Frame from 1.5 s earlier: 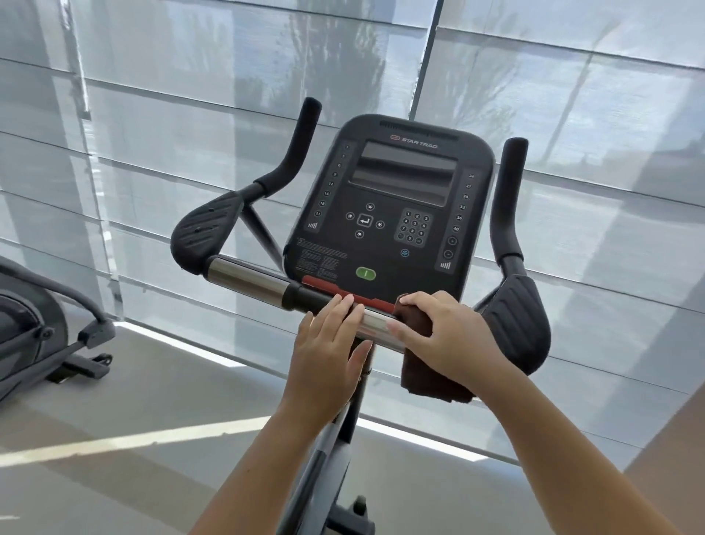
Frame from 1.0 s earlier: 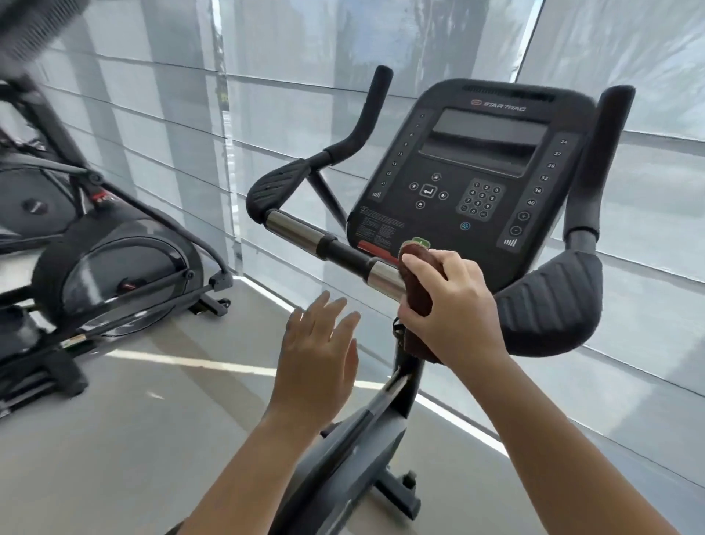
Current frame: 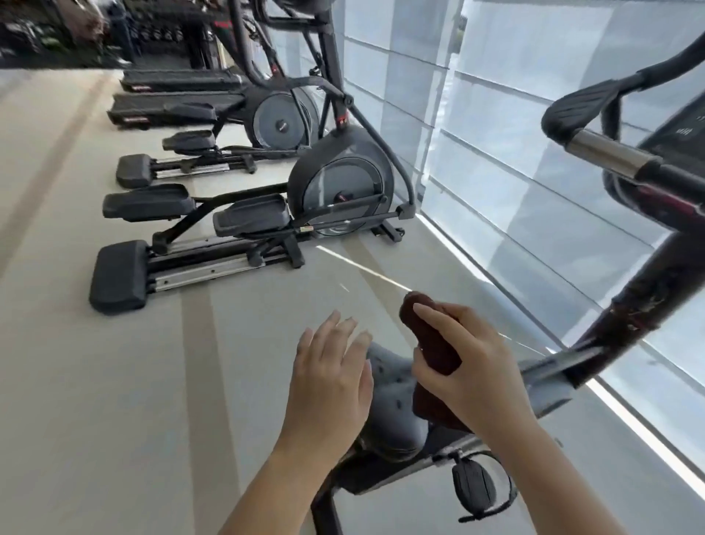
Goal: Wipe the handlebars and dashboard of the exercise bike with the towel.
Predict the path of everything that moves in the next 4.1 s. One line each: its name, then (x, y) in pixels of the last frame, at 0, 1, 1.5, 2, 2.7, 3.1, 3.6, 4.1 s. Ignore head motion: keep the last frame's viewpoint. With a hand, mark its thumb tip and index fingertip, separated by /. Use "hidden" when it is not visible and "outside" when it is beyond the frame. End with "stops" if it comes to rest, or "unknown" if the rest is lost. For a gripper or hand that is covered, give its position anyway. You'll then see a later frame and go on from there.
brown towel: (437, 353) (265, 228) (337, 190) (366, 129) (478, 107) (567, 84) (590, 84) (599, 84)
left hand: (363, 367)/(365, 339) (237, 232)/(243, 209) (311, 192)/(321, 174) (359, 142)/(368, 130) (474, 127)/(487, 115) (545, 99)/(569, 94) (569, 100)/(615, 91) (570, 101)/(614, 91)
right hand: (413, 351)/(413, 307) (256, 228)/(259, 200) (330, 189)/(340, 169) (362, 126)/(377, 114) (477, 100)/(501, 92) (569, 80)/(595, 59) (582, 91)/(617, 64) (597, 82)/(630, 56)

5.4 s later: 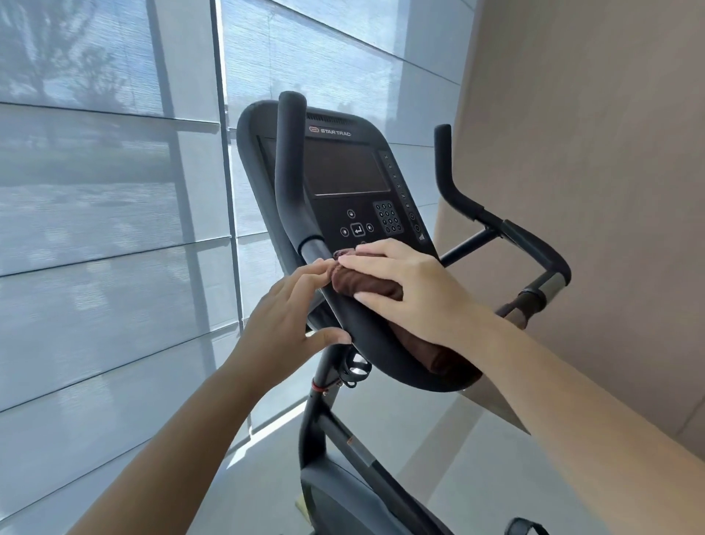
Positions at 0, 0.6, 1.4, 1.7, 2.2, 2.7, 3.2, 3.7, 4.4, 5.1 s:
brown towel: (380, 290) (369, 299) (342, 318) (374, 367) (391, 378) (409, 337) (445, 323) (525, 369) (503, 352) (473, 370)
left hand: (357, 330)/(333, 276) (334, 308)/(331, 255) (325, 300)/(331, 254) (323, 302)/(330, 255) (327, 301)/(332, 259) (368, 337)/(359, 271) (376, 337)/(360, 274) (378, 340)/(359, 273) (375, 329)/(355, 280) (370, 333)/(354, 279)
right hand: (358, 290)/(338, 253) (351, 296)/(332, 262) (326, 319)/(318, 292) (364, 364)/(351, 327) (376, 364)/(364, 331) (380, 327)/(375, 289) (415, 305)/(411, 267) (523, 333)/(536, 307) (515, 326)/(547, 302) (465, 350)/(509, 336)

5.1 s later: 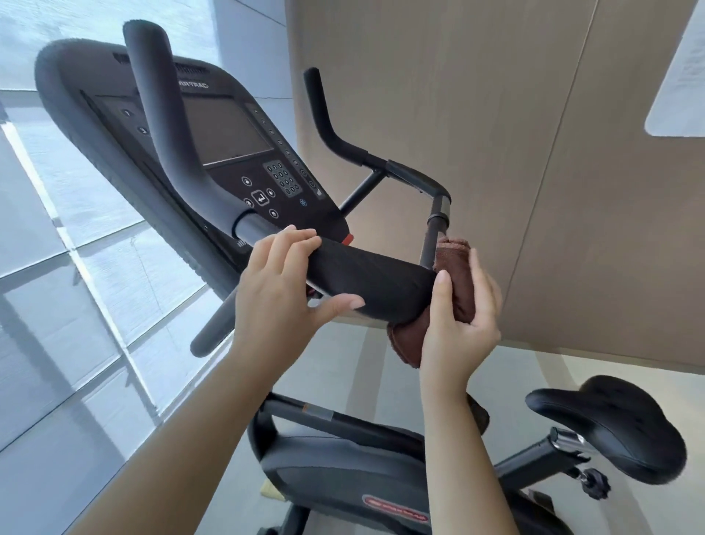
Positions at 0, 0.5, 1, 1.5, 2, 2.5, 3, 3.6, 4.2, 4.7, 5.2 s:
brown towel: (454, 289) (390, 296) (379, 262) (267, 183) (223, 157) (191, 82) (247, 157) (196, 171) (169, 184) (146, 126) (132, 100)
left hand: (364, 291)/(312, 246) (339, 284)/(318, 246) (316, 277)/(314, 243) (237, 225)/(189, 173) (231, 219)/(167, 134) (233, 217)/(168, 141) (234, 223)/(166, 145) (163, 201)/(166, 154) (166, 195)/(178, 185) (167, 190)/(182, 181) (164, 188)/(181, 180)
right hand: (443, 275)/(472, 251) (389, 273)/(404, 244) (356, 258)/(339, 223) (238, 185)/(217, 143) (192, 151)/(170, 109) (162, 53)/(155, 3) (215, 165)/(175, 126) (185, 179)/(149, 147) (170, 204)/(155, 176) (152, 135)/(129, 97) (120, 90)/(110, 53)

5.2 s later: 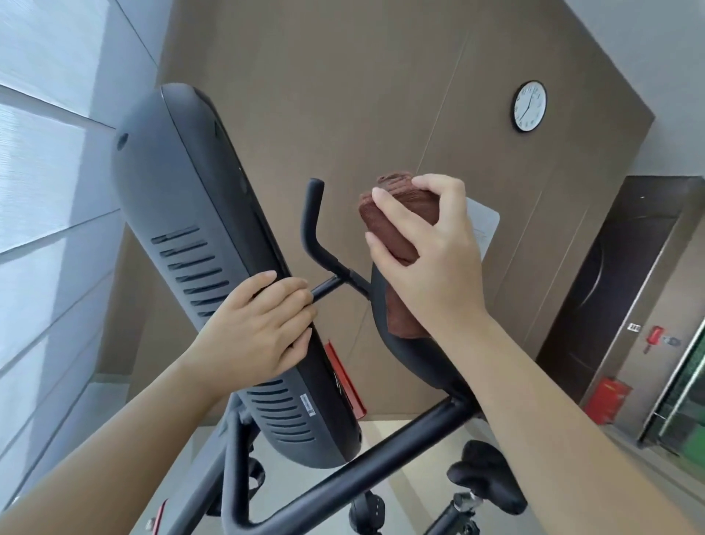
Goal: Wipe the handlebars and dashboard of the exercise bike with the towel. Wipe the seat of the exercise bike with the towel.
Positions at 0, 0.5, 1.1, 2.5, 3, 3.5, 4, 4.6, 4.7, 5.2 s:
brown towel: (399, 245) (389, 325) (428, 264) (466, 308) (481, 355) (535, 384) (554, 405) (574, 458) (595, 470) (682, 510)
left hand: (308, 316)/(304, 302) (305, 316)/(303, 300) (305, 331)/(300, 303) (425, 346)/(380, 266) (440, 345)/(384, 271) (516, 393)/(459, 335) (498, 386)/(458, 355) (499, 392)/(461, 364) (517, 408)/(478, 368) (632, 471)/(607, 441)
right hand: (378, 226)/(381, 189) (367, 327)/(361, 295) (425, 225)/(435, 192) (453, 274)/(455, 240) (453, 347)/(442, 323) (510, 388)/(502, 371) (529, 408)/(518, 375) (551, 434)/(539, 395) (568, 451)/(558, 412) (661, 498)/(653, 463)

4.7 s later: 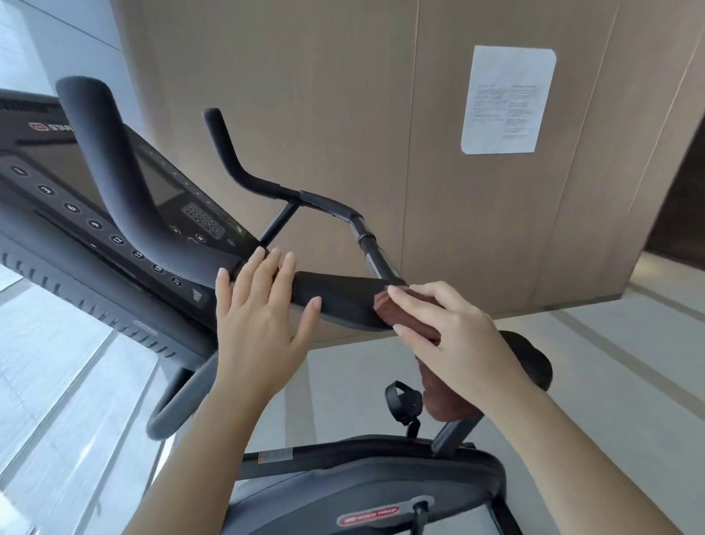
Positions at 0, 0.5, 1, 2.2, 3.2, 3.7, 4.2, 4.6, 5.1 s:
brown towel: (430, 342) (640, 371) (649, 376) (507, 340) (509, 344) (498, 341) (486, 336) (475, 349) (491, 337)
left hand: (312, 294)/(287, 261) (557, 336)/(539, 307) (555, 358)/(543, 336) (496, 356)/(485, 352) (497, 357)/(478, 353) (502, 361)/(463, 358) (501, 360)/(460, 360) (500, 364)/(459, 362) (496, 366)/(456, 361)
right hand: (399, 327)/(388, 288) (614, 361)/(606, 323) (627, 367)/(621, 339) (493, 333)/(482, 324) (500, 346)/(487, 337) (486, 350)/(468, 344) (484, 349)/(470, 342) (467, 355)/(450, 353) (485, 345)/(472, 349)

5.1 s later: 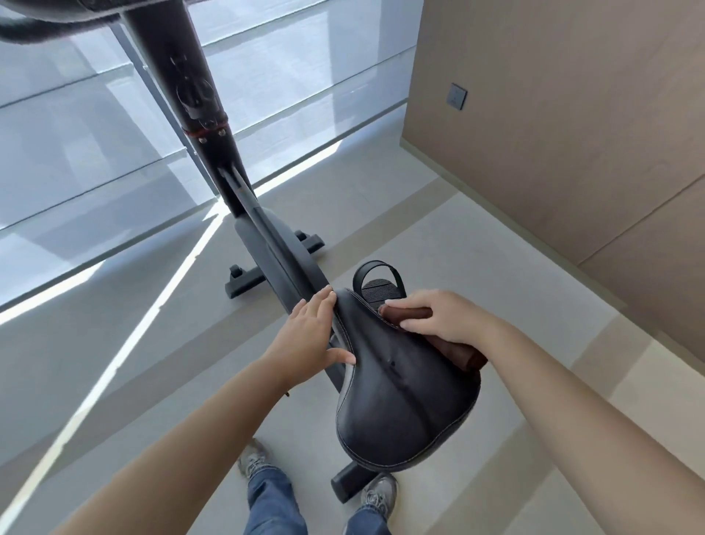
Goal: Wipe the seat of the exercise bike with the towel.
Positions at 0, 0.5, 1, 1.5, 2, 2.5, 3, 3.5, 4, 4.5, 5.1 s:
brown towel: (435, 336) (478, 369) (453, 410) (441, 439) (418, 460) (411, 380) (403, 355) (407, 356) (418, 367) (434, 375) (431, 391)
left hand: (360, 353)/(334, 285) (363, 361)/(390, 293) (352, 365)/(386, 317) (369, 362)/(386, 321) (354, 365)/(381, 324) (353, 365)/(384, 320) (356, 364)/(400, 298) (351, 357)/(367, 268) (383, 392)/(339, 303) (380, 401)/(362, 351) (378, 403)/(359, 360)
right hand: (402, 326)/(382, 306) (457, 336)/(455, 307) (457, 379)/(482, 354) (456, 410)/(493, 396) (443, 435)/(481, 430) (385, 368)/(395, 341) (378, 358)/(378, 327) (381, 362)/(376, 332) (393, 371)/(382, 342) (418, 367)/(409, 324) (424, 390)/(413, 349)

